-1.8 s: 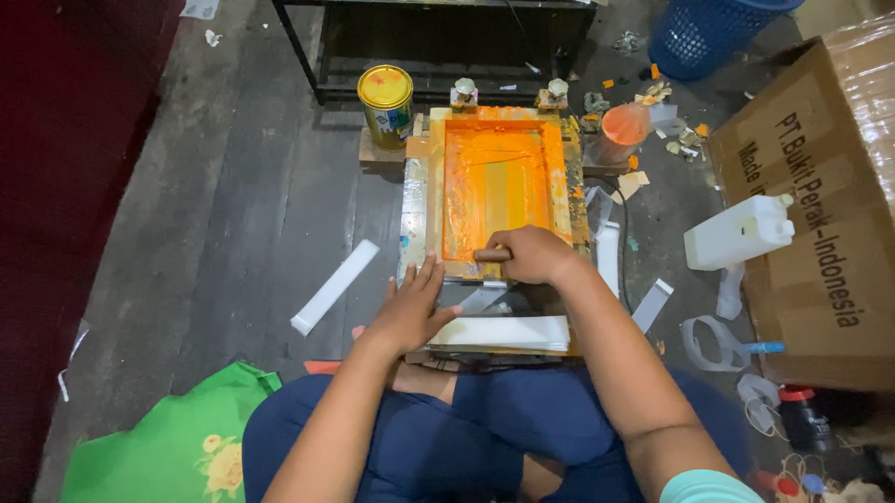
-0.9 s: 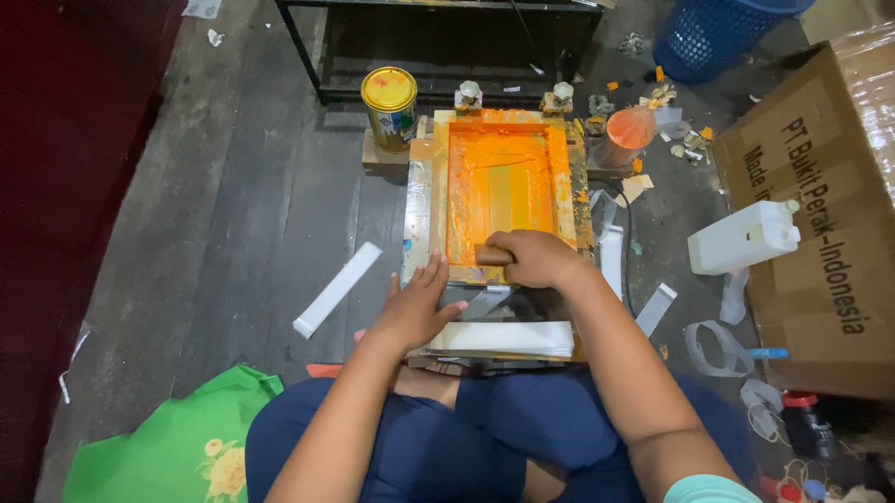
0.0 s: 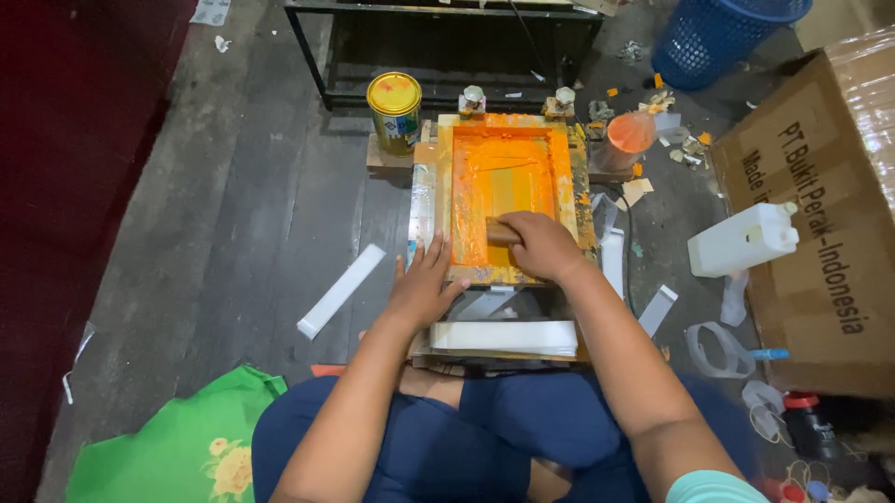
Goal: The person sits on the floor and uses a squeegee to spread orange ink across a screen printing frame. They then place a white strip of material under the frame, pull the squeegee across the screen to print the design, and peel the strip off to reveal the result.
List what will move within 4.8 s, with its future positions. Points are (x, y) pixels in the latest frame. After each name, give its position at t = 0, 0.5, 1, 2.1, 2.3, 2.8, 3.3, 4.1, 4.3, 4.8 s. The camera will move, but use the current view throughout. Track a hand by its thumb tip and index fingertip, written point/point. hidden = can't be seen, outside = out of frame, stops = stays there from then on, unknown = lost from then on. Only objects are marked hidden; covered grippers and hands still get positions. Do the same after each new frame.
wooden squeegee: (509, 233) (593, 250) (577, 261) (572, 254) (572, 256) (577, 254) (588, 233) (597, 217) stops
orange-inked screen printing frame: (506, 200) (506, 200) (506, 200) (508, 194) (509, 194) (509, 192) (510, 183) stops
left hand: (469, 278)/(447, 240) (471, 294)/(454, 267) (452, 277)/(437, 259) (459, 284)/(430, 274) (456, 285)/(432, 275) (439, 285)/(427, 272) (472, 291)/(464, 289) (515, 329)/(502, 292) (516, 331)/(507, 294) (521, 332)/(506, 305)
right hand: (519, 244)/(501, 220) (604, 273)/(582, 230) (581, 283)/(564, 242) (550, 286)/(558, 233) (549, 284)/(556, 230) (549, 278)/(551, 243) (552, 264)/(557, 239) (558, 250)/(577, 222) stops

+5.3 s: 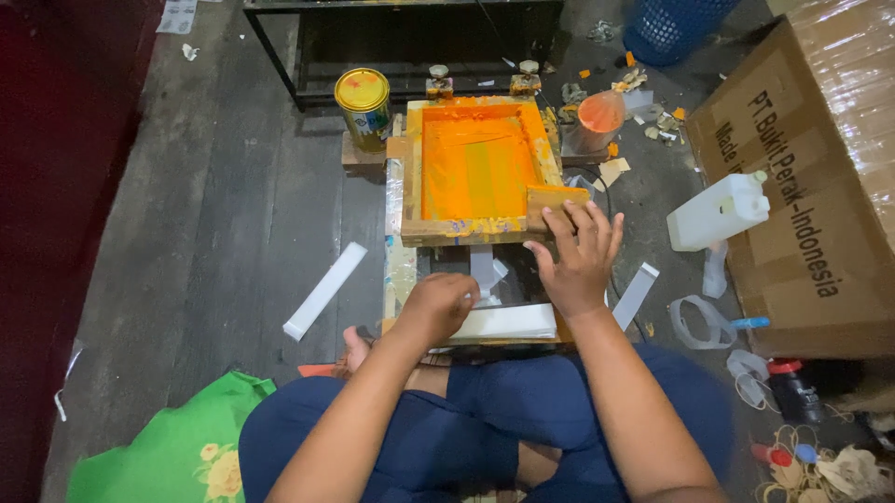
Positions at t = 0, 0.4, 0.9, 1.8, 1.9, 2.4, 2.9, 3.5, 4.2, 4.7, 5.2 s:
wooden squeegee: (557, 205) (556, 207) (553, 224) (545, 242) stops
orange-inked screen printing frame: (477, 169) (476, 171) (480, 176) (478, 190) stops
translucent white strip: (481, 264) (476, 268) (463, 285) (471, 277) (469, 274) (507, 262) (520, 289) (524, 288) (490, 285) (459, 277) (438, 265)
left hand: (473, 300)/(475, 298) (447, 289)/(466, 267) (419, 262)/(426, 244) (417, 271)/(415, 254) (418, 271)/(414, 255) (441, 274)/(440, 265) (467, 295)/(466, 282) (457, 292)/(460, 280) (415, 278)/(425, 261) (390, 268)/(396, 256) (373, 256)/(373, 242)
right hand: (527, 242)/(544, 211) (527, 244)/(544, 212) (529, 259)/(535, 222) (508, 285)/(509, 227) (478, 303)/(490, 231) (477, 310)/(498, 230) (473, 295)/(468, 262) (477, 283)/(468, 275) (479, 279)/(472, 268) (484, 275)/(475, 262) (490, 268)/(480, 249)

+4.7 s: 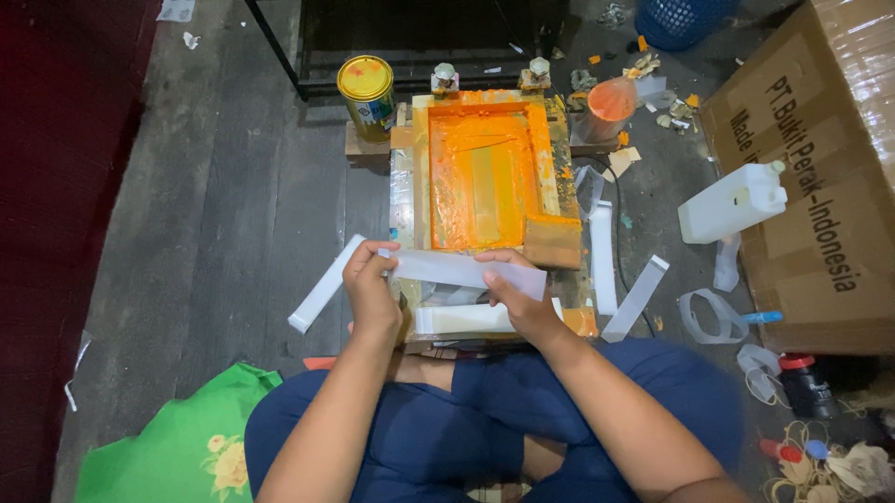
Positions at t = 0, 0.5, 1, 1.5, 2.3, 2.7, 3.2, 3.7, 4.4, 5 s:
translucent white strip: (463, 271) (441, 259) (436, 249) (444, 236) (431, 291) (458, 290) (461, 266) (466, 258) (473, 260) (481, 261)
left hand: (392, 262)/(398, 249) (375, 249)/(375, 234) (373, 241)/(368, 229) (381, 239)/(385, 235) (448, 293)/(465, 269) (391, 287)/(413, 271) (392, 270)/(392, 266) (393, 270)/(390, 261) (393, 275)/(393, 267) (404, 275)/(396, 262)
right hand: (488, 269)/(479, 256) (495, 262)/(485, 242) (508, 254)/(492, 236) (516, 252)/(505, 237) (495, 305)/(489, 295) (528, 296)/(522, 290) (534, 270)/(527, 263) (542, 255)/(533, 243) (556, 246)/(542, 245) (538, 259)/(545, 228)

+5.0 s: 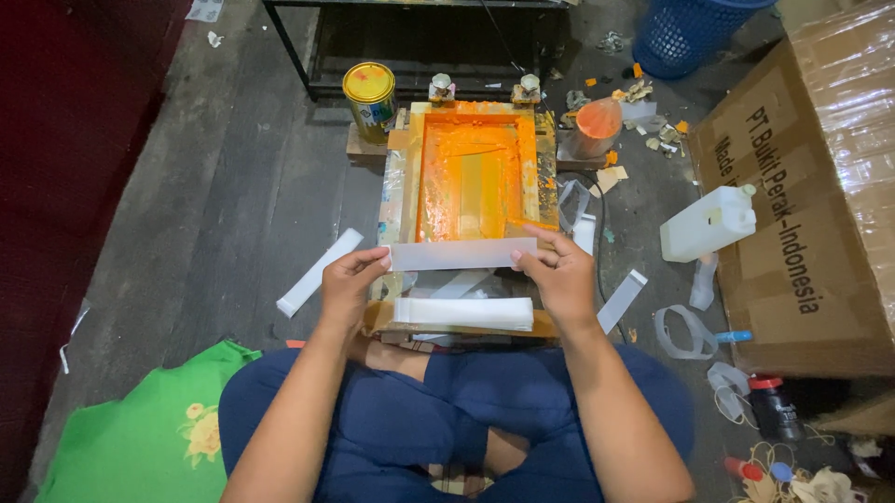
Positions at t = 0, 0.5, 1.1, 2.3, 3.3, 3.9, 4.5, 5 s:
translucent white strip: (463, 254) (463, 250) (502, 278) (507, 286) (448, 266) (422, 256) (416, 261) (398, 271)
left hand: (390, 262)/(384, 250) (391, 260)/(384, 246) (416, 285)/(420, 262) (430, 293)/(433, 278) (393, 259)/(382, 236) (362, 250)/(358, 239) (385, 258)/(391, 229) (424, 279)/(436, 253)
right hand: (515, 256)/(525, 227) (516, 250)/(510, 241) (467, 271)/(458, 272) (461, 280)/(454, 266) (475, 270)/(466, 253) (486, 263)/(477, 247) (482, 265)/(472, 256) (462, 285)/(461, 275)

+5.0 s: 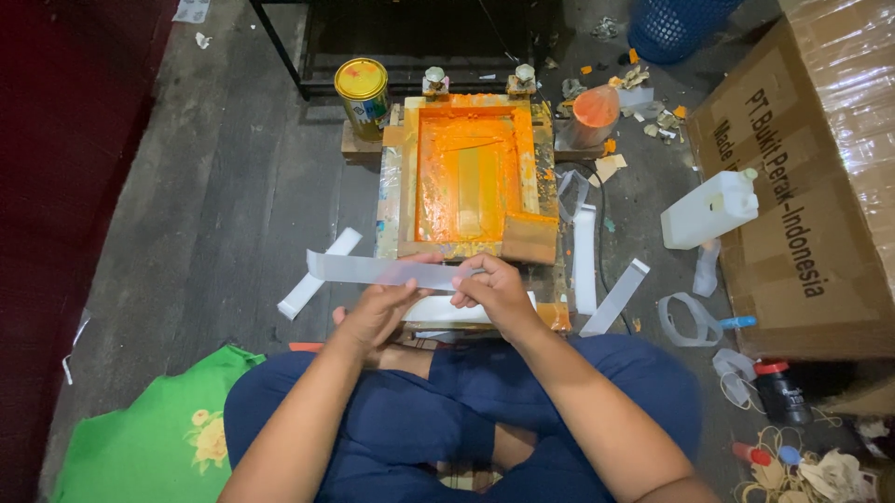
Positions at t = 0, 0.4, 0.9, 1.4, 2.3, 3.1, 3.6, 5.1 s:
translucent white strip: (392, 272) (381, 282) (388, 282) (397, 282) (423, 277) (453, 263) (466, 264) (410, 313)
left hand: (418, 280)/(430, 253) (431, 288)/(449, 271) (431, 285)/(440, 277) (424, 283)/(433, 273) (419, 277)/(428, 260) (418, 278)/(422, 254) (415, 287)/(416, 260) (343, 296)/(351, 284)
right hand: (457, 284)/(456, 273) (449, 295)/(452, 290) (450, 293)/(451, 289) (459, 285)/(460, 283) (481, 271)/(483, 267) (515, 246)/(520, 248) (521, 243)/(524, 244) (472, 328)/(470, 326)

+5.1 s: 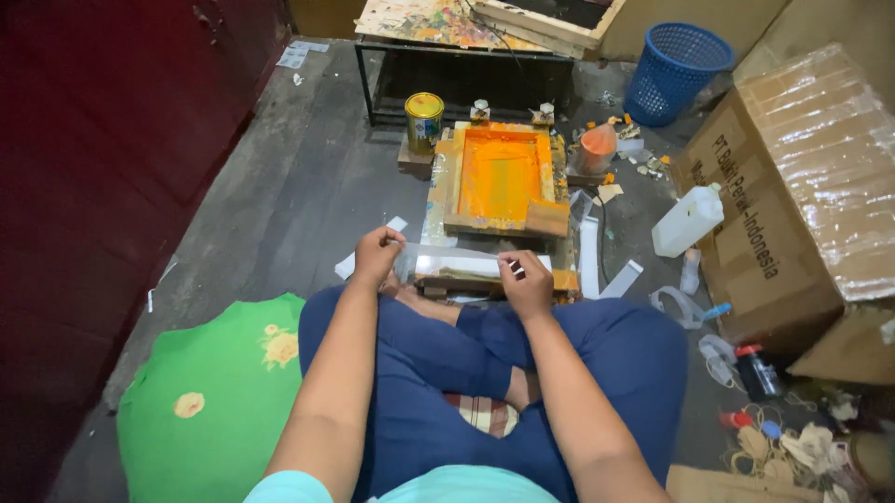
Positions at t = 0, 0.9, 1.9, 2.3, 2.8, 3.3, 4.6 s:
translucent white strip: (450, 260) (387, 274) (369, 237) (372, 240) (377, 242) (368, 235) (368, 235)
left hand: (396, 249)/(404, 240) (338, 276)/(345, 268) (335, 265)/(342, 263) (340, 261)/(341, 259) (348, 270)/(348, 259) (363, 251)/(338, 229) (458, 263)/(454, 210)
right hand: (500, 263)/(500, 258) (436, 273)/(433, 271) (396, 207)/(393, 205) (398, 212)/(402, 207) (394, 225)/(397, 211) (398, 235)/(395, 200) (504, 258)/(518, 191)

